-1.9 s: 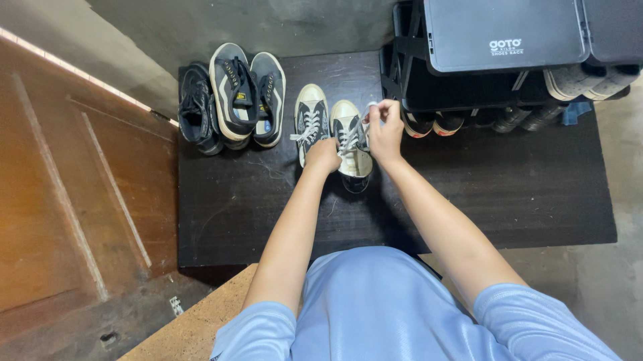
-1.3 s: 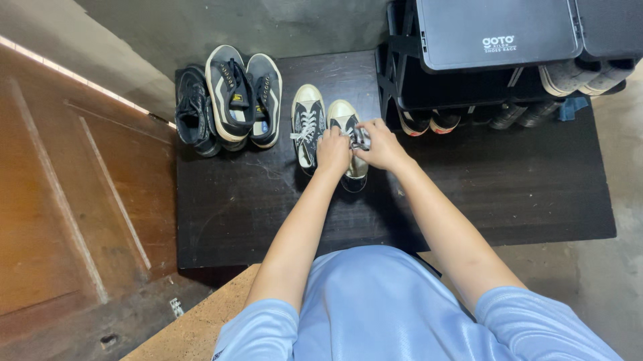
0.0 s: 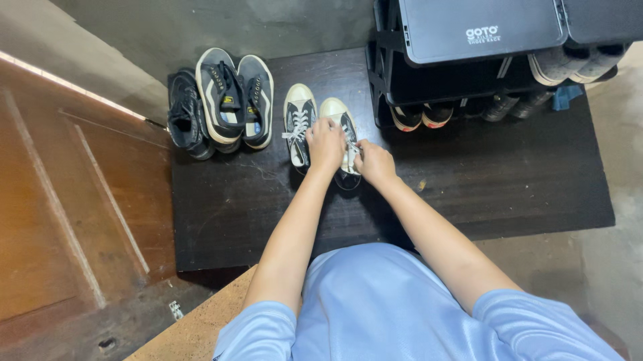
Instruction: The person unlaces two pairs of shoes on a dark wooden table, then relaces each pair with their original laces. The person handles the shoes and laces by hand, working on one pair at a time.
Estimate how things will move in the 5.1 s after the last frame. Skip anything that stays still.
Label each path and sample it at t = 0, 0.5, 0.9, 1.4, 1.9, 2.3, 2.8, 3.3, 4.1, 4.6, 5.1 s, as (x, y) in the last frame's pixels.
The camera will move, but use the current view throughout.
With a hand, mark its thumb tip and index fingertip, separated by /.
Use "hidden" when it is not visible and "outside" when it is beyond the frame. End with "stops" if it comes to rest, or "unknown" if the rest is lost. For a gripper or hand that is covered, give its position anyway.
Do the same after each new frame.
black canvas sneaker with cream toe cap: (344, 141) (345, 144) (347, 152) (352, 147) (355, 149) (356, 147) (354, 151) stops
left hand: (344, 135)/(341, 130) (340, 130)/(327, 113) (328, 160)/(326, 145) (341, 162)/(334, 163) (347, 165)/(340, 170) (348, 164)/(343, 169) (346, 167)/(341, 171) (340, 163)/(342, 152) (348, 144)/(343, 140) (349, 158)/(349, 151) (349, 152)/(347, 150)
right hand: (357, 155)/(359, 146) (357, 155)/(356, 147) (369, 160)/(371, 155) (363, 158)/(349, 149) (363, 135)/(365, 125) (355, 140)/(358, 136) (351, 154)/(350, 145) (367, 125)/(377, 116) (363, 161)/(372, 161) (359, 163)/(359, 160) (366, 168)/(366, 167)

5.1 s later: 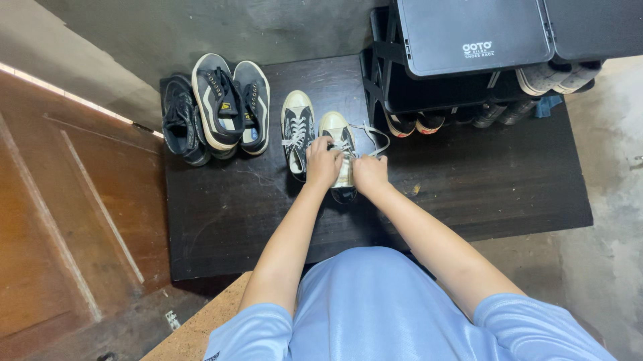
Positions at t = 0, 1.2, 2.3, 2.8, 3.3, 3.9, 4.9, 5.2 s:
white shoelace: (348, 146) (338, 148) (338, 146) (335, 147) (335, 145) (339, 145) (348, 146) (359, 132)
left hand: (341, 155)/(338, 153) (299, 124)/(303, 120) (330, 171)/(321, 162) (329, 171)/(323, 159) (331, 172)/(325, 153) (333, 172)/(326, 154) (334, 169)/(333, 150) (339, 153)/(338, 148)
right hand: (357, 170)/(357, 169) (355, 170)/(354, 170) (344, 144)/(350, 143) (340, 158)/(340, 152) (339, 161)/(338, 149) (354, 131)/(353, 135) (356, 129)/(365, 125) (348, 166)/(354, 153)

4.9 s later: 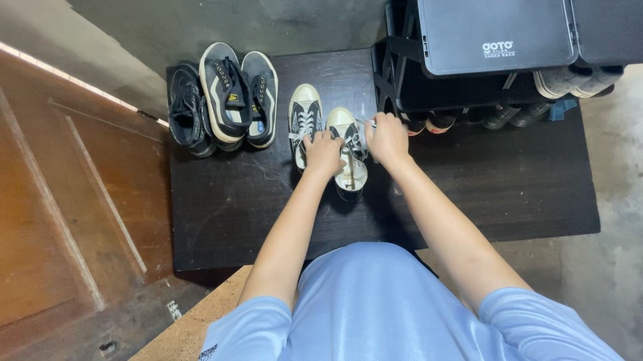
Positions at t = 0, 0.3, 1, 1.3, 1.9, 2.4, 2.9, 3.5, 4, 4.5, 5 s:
white shoelace: (358, 140) (368, 127) (366, 132) (356, 138) (364, 133) (344, 139) (345, 138) (339, 139) (344, 139) (342, 140) (338, 139)
left hand: (342, 164)/(341, 144) (347, 147)/(346, 142) (350, 148)/(347, 141) (332, 116)/(328, 118) (351, 140)/(351, 139) (321, 117)/(317, 114) (336, 152)/(328, 145) (329, 154)/(321, 148) (334, 157)/(325, 137) (328, 147)/(327, 141) (330, 153)/(325, 145)
right hand: (366, 123)/(376, 120) (356, 161)/(363, 148) (360, 156)/(364, 155) (359, 156)/(362, 159) (359, 155)/(364, 153) (356, 157)/(356, 142) (346, 149)/(341, 140) (345, 151)/(340, 139) (350, 133)/(349, 135) (346, 146)/(342, 138) (336, 156)/(340, 150)

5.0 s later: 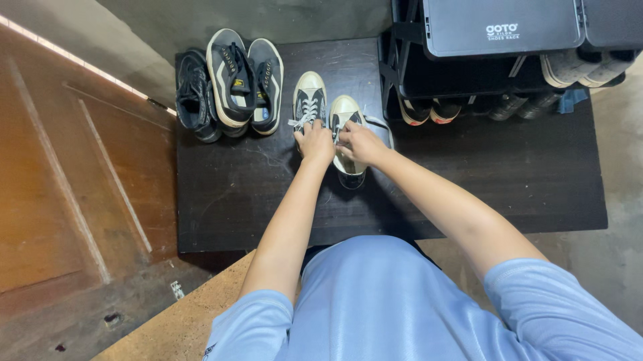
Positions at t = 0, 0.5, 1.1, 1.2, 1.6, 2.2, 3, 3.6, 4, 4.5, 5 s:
white shoelace: (341, 131) (344, 132) (358, 130) (357, 127) (363, 130) (365, 128) (360, 130) (369, 128) (361, 134) stops
left hand: (332, 145)/(328, 138) (334, 146)/(327, 140) (329, 136)/(334, 127) (330, 136)/(336, 127) (341, 138)/(346, 135) (329, 114)/(329, 114) (315, 102)/(306, 86) (334, 91)/(333, 80) (341, 133)/(340, 120) (314, 89)/(299, 69) (338, 132)/(338, 126)
right hand: (338, 148)/(342, 143) (348, 130)/(355, 133) (359, 120)/(357, 126) (355, 121)/(359, 123) (375, 131)/(383, 122) (358, 150)/(365, 146) (358, 154)/(356, 139) (361, 157)/(358, 138) stops

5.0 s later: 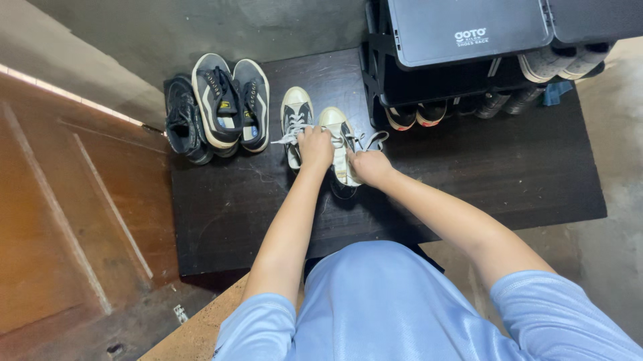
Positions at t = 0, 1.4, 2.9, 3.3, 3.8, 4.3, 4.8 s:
white shoelace: (348, 140) (331, 134) (330, 131) (332, 117) (339, 115) (340, 122) (341, 131)
left hand: (329, 141)/(329, 136) (328, 102)/(326, 107) (325, 141)/(322, 134) (330, 118)/(329, 120) (340, 115)/(345, 113) (342, 122)/(337, 111) (329, 135)/(325, 128)
right hand: (354, 167)/(350, 149) (353, 166)/(352, 158) (343, 167)/(348, 143) (342, 166)/(347, 143) (349, 123)/(347, 122) (353, 124)/(344, 135) (364, 113)/(356, 120)

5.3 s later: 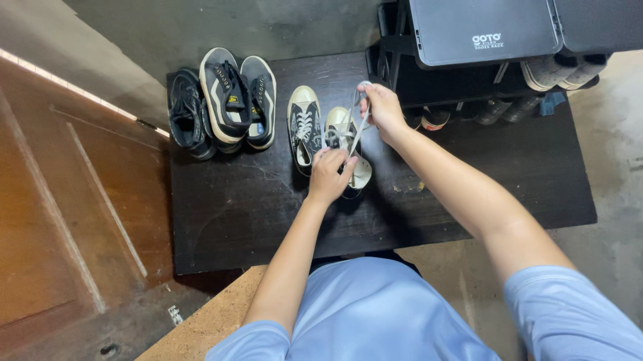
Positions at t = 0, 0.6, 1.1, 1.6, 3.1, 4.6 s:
white shoelace: (358, 126) (351, 146) (335, 150) (344, 143) (357, 155) (365, 155)
left hand: (356, 160)/(350, 161) (338, 148)/(349, 149) (299, 121)/(300, 122) (336, 147)/(330, 122) (360, 158)/(356, 152) (362, 157)/(360, 152)
right hand: (365, 85)/(356, 89) (361, 122)/(355, 129) (362, 149)/(365, 154) (355, 144)/(354, 151) (364, 152)/(363, 145) (373, 151)/(371, 146)

